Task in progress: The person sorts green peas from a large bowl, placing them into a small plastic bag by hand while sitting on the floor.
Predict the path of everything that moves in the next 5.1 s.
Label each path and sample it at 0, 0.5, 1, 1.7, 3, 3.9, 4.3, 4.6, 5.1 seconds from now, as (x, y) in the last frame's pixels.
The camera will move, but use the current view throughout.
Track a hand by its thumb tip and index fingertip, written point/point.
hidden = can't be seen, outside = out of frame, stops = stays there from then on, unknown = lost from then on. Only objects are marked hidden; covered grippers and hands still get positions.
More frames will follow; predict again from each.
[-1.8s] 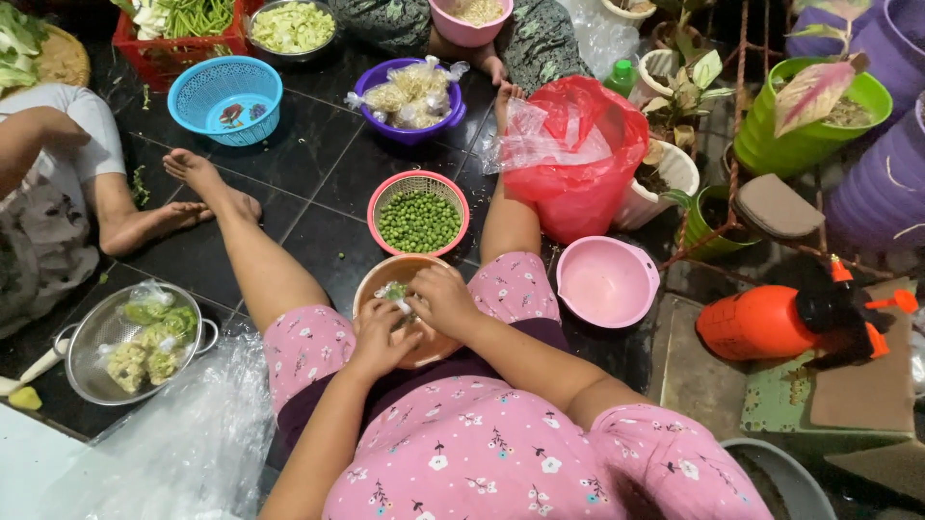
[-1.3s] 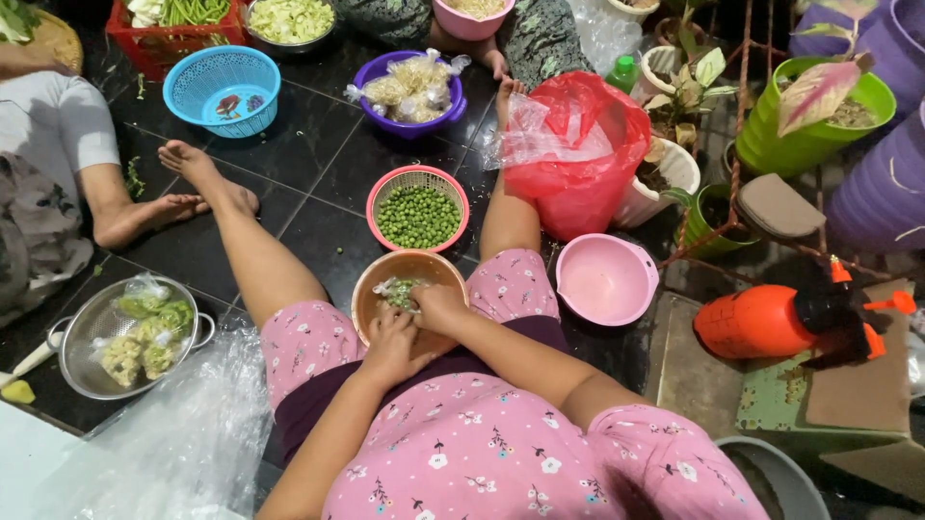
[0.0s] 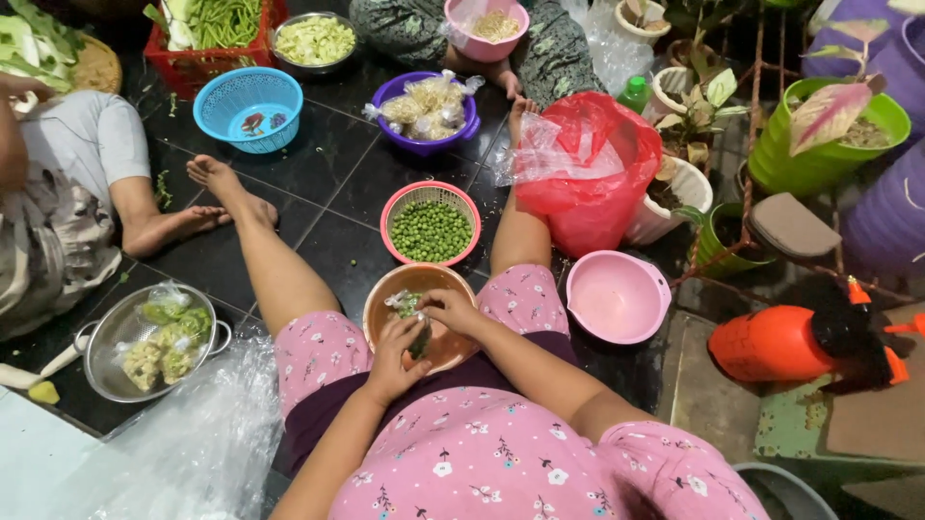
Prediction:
small knotted bag of green peas: (418, 338) (420, 342) (416, 335) (411, 334) (336, 296) (329, 292) (335, 294) (331, 293) (312, 280)
left hand: (437, 367)/(427, 319) (437, 361)/(425, 318) (426, 357)/(420, 316) (410, 345)/(402, 315) (338, 286)/(322, 282) (342, 285)/(328, 282) (335, 285)/(326, 283) (326, 285)/(321, 282) (298, 288)/(292, 277)
right hand: (423, 312)/(415, 307) (414, 334)/(405, 306) (409, 328)/(402, 314) (405, 341)/(405, 315) (379, 268)/(383, 262) (345, 260)/(348, 261) (345, 273)/(343, 266) (334, 288)/(330, 290) (345, 283)/(350, 283)

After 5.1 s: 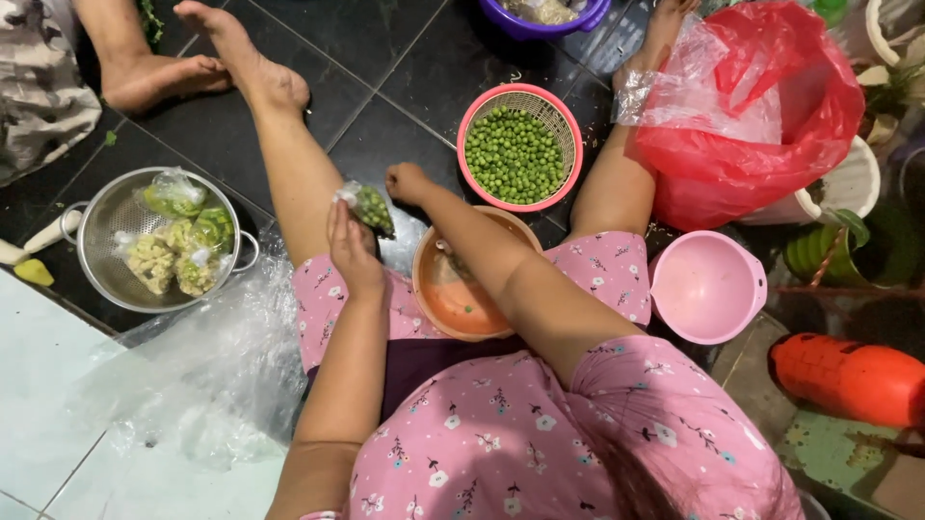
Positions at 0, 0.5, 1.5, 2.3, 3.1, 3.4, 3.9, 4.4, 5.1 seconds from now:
small knotted bag of green peas: (369, 208) (340, 203) (427, 236) (427, 236) (427, 236) (413, 216) (470, 258) (497, 254) (497, 254)
left hand: (354, 221)/(344, 200) (343, 247)/(324, 200) (466, 276)/(462, 246) outside (391, 273)/(356, 253) (394, 270)/(358, 252) (395, 269)/(359, 253) (394, 267)/(361, 252) (388, 247)/(357, 237)
right hand: (385, 188)/(390, 188) (383, 223)/(379, 210) (560, 233)/(558, 220) (548, 220)/(545, 213) (429, 209)/(426, 200) (419, 196)/(416, 189) (478, 233)/(471, 226) (574, 273)/(581, 243) (586, 215)/(595, 212)

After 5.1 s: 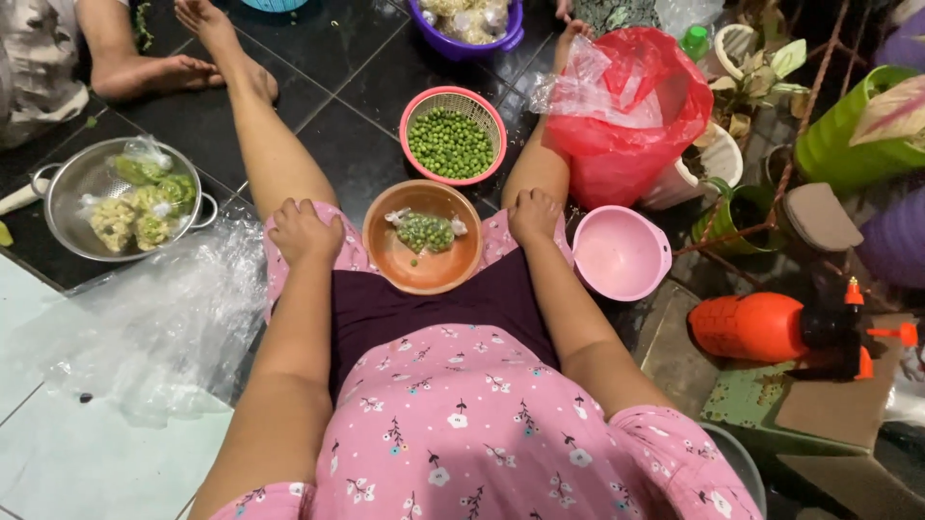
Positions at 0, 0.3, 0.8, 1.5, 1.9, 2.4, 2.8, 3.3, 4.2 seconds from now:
left hand: (336, 217)/(309, 208) (335, 213)/(307, 204) (337, 212)/(309, 204) (349, 215)/(321, 203) (355, 218)/(321, 193) (355, 213)/(327, 201) (358, 214)/(332, 195) (367, 215)/(341, 198) (210, 321)/(198, 314)
right hand: (513, 206)/(521, 204) (504, 208)/(516, 200) (500, 208)/(510, 185) (491, 209)/(507, 185) (492, 210)/(508, 185) (492, 211)/(510, 186) (493, 211)/(509, 187) (493, 214)/(509, 190) (491, 212)/(505, 195)

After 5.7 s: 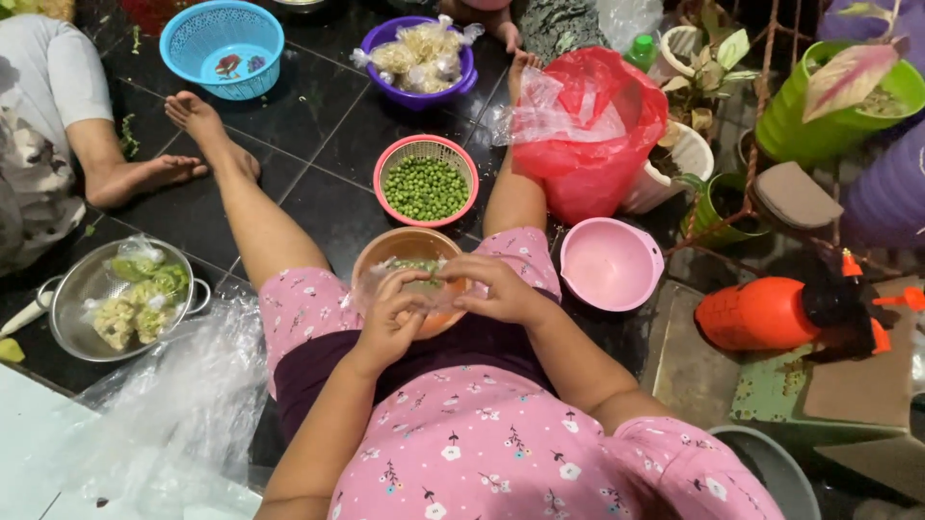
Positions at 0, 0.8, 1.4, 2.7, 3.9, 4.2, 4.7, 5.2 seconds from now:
small clear open plastic bag: (409, 286) (396, 260) (413, 247) (409, 272) (403, 251) stops
left hand: (427, 309)/(434, 307) (401, 300)/(396, 288) (406, 298)/(404, 292) (402, 300)/(403, 297) (384, 284)/(396, 265) stops
right hand: (452, 304)/(439, 277) (426, 287)/(428, 285) (428, 288)/(425, 280) (438, 281)/(429, 273) (410, 207)/(423, 194) (424, 200)/(425, 192) (440, 169)/(439, 173) (455, 165)/(443, 169)

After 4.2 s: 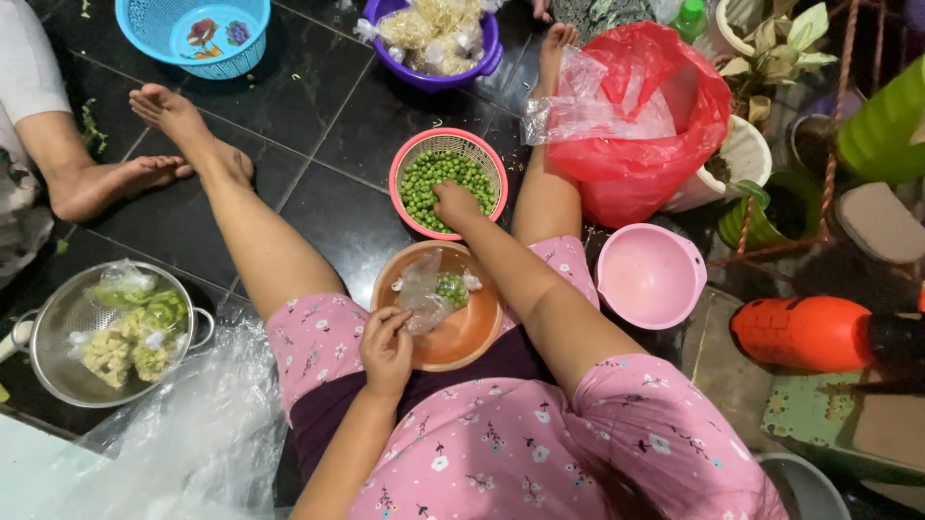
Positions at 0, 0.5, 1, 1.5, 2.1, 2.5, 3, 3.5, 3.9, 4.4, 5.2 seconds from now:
handful of green peas: hidden (457, 191) (462, 189) (449, 214) (452, 270) (436, 294) hidden hidden hidden hidden hidden
left hand: (401, 327)/(412, 311) (404, 326)/(409, 309) (402, 327)/(408, 309) (419, 302)/(418, 271) (437, 306)/(432, 272) (434, 305)/(429, 274) (425, 306)/(424, 272) (420, 312)/(429, 277) (422, 315)/(432, 281) (421, 316)/(430, 280) (419, 314)/(425, 279)
right hand: (434, 202)/(434, 192) (453, 169)/(451, 173) (469, 164)/(455, 169) (461, 183)/(439, 192) (462, 234)/(446, 237) (453, 254)/(439, 257) (394, 194)/(392, 188) (365, 178)/(365, 175) (382, 168)/(374, 159) (422, 211)/(420, 184) (435, 197)/(440, 198)

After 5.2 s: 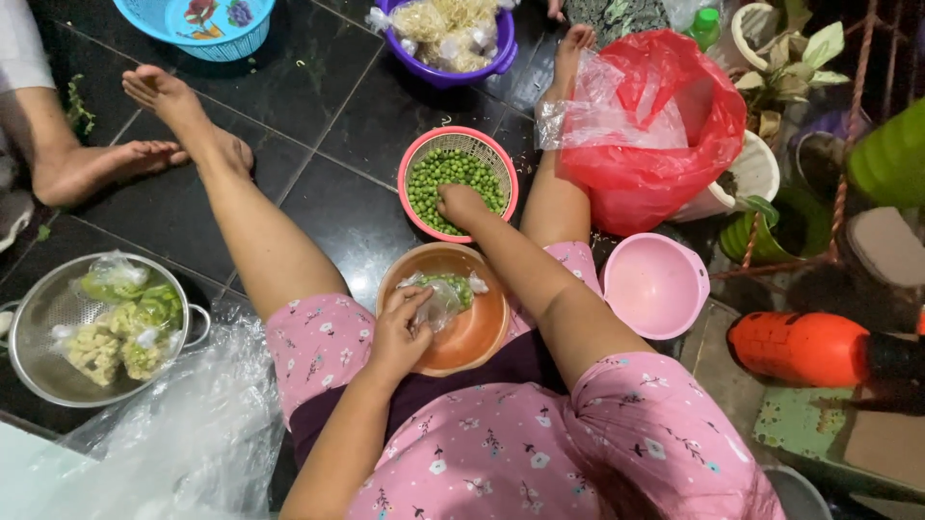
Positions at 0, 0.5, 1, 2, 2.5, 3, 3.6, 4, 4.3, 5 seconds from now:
small clear open plastic bag: (437, 303) (434, 296) (431, 312) (408, 296) (409, 290) (409, 288) (416, 295) (418, 305) stops
handful of green peas: hidden (468, 200) (445, 276) (414, 317) (412, 309) (410, 306) hidden hidden hidden hidden
handful of green peas: hidden hidden hidden hidden hidden hidden (449, 202) (434, 280) (435, 288) (425, 316)
left hand: (425, 326)/(433, 290) (425, 317)/(425, 282) (436, 320)/(425, 287) (394, 308)/(387, 272) (391, 304)/(392, 268) (390, 304)/(390, 269) (401, 305)/(398, 273) (419, 305)/(409, 276) (423, 309)/(409, 277) (407, 303)/(400, 272)
right hand: (439, 200)/(443, 200) (473, 172)/(460, 186) (445, 247)/(434, 254) (454, 185)/(454, 186) (443, 214)/(435, 193) (448, 193)/(445, 191) (453, 183)/(446, 182) (449, 253)/(427, 254) (452, 263)/(428, 258) (446, 272)/(415, 273)

